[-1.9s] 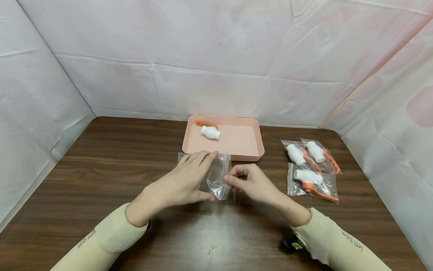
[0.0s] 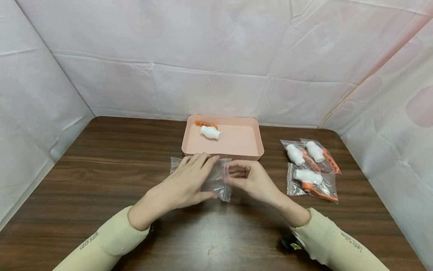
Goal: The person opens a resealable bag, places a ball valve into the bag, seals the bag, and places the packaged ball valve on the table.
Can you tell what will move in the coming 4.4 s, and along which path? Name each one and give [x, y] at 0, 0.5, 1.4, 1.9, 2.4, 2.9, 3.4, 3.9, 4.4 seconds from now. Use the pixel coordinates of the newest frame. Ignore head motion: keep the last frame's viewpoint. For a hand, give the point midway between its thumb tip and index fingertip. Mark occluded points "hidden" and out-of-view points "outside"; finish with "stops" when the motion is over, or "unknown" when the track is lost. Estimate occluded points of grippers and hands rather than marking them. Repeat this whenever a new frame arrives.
left hand: [216, 179] [215, 177] [211, 177] [211, 178] [208, 178] stops
right hand: [222, 176] [222, 173] [221, 177] [221, 177] [227, 173] [230, 157] [222, 147] [217, 136] unknown

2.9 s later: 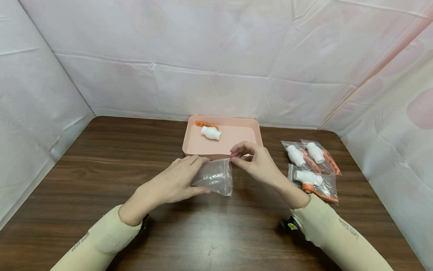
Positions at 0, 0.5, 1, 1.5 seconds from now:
right hand: [230, 157] [223, 148] [218, 136] unknown

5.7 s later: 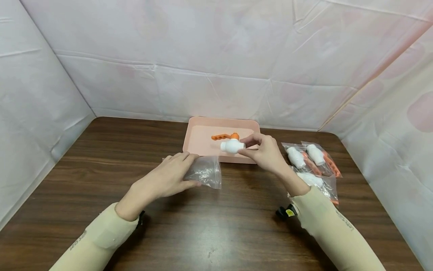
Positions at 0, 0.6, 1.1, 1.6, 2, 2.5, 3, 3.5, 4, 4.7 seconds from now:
clear resealable plastic bag: [199, 171] [195, 167] [195, 165] [197, 166] [200, 166] [203, 167] [206, 168] [209, 170] stops
white ball valve with orange handle: [232, 145] [238, 152] [238, 156] [234, 160] [230, 164] [226, 166] [222, 168] [217, 170] [214, 171] [211, 172]
left hand: [199, 173] [194, 168] [193, 165] [196, 166] [199, 167] [202, 169] [207, 172] [210, 173] stops
right hand: [239, 148] [247, 154] [248, 159] [243, 163] [240, 166] [236, 169] [232, 171] [227, 173] [225, 175] [223, 175]

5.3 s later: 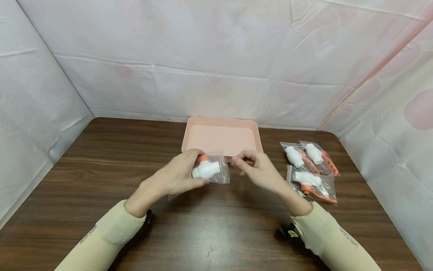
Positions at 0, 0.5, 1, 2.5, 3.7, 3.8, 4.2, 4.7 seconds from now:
clear resealable plastic bag: [205, 171] [205, 165] [206, 165] [214, 169] [220, 167] stops
white ball valve with orange handle: [206, 168] [207, 163] [209, 162] [218, 171] [225, 171] [225, 171] [224, 172] [222, 173]
left hand: [204, 170] [205, 164] [207, 166] [200, 148] unknown
right hand: [231, 165] [223, 178] [223, 171] [236, 157] [241, 154] [241, 154] [240, 155] [237, 158]

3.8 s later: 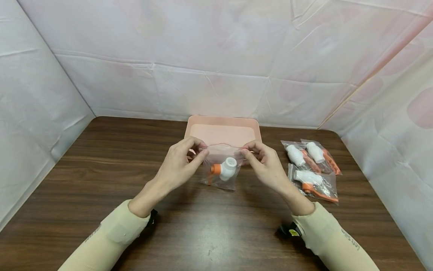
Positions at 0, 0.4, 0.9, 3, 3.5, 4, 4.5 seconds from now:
left hand: [205, 152] [205, 152] [206, 152] [215, 155] [216, 156] [217, 156] [219, 158]
right hand: [241, 153] [241, 154] [237, 157] [234, 156] [231, 157] [228, 158] [228, 160]

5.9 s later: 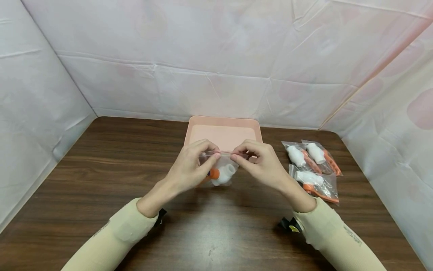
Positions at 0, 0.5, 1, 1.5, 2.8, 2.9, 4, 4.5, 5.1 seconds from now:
clear resealable plastic bag: [219, 167] [219, 168] [222, 168] [219, 167] [228, 172] [228, 172] [220, 161] stops
white ball valve with orange handle: [223, 174] [223, 175] [228, 174] [224, 174] [230, 180] [231, 180] [222, 167] [222, 165] [225, 162]
left hand: [218, 157] [218, 157] [215, 158] [215, 155] [220, 159] [220, 159] [221, 148] stops
right hand: [231, 159] [235, 160] [238, 159] [239, 159] [238, 161] [238, 161] [231, 166] [221, 169] [219, 163]

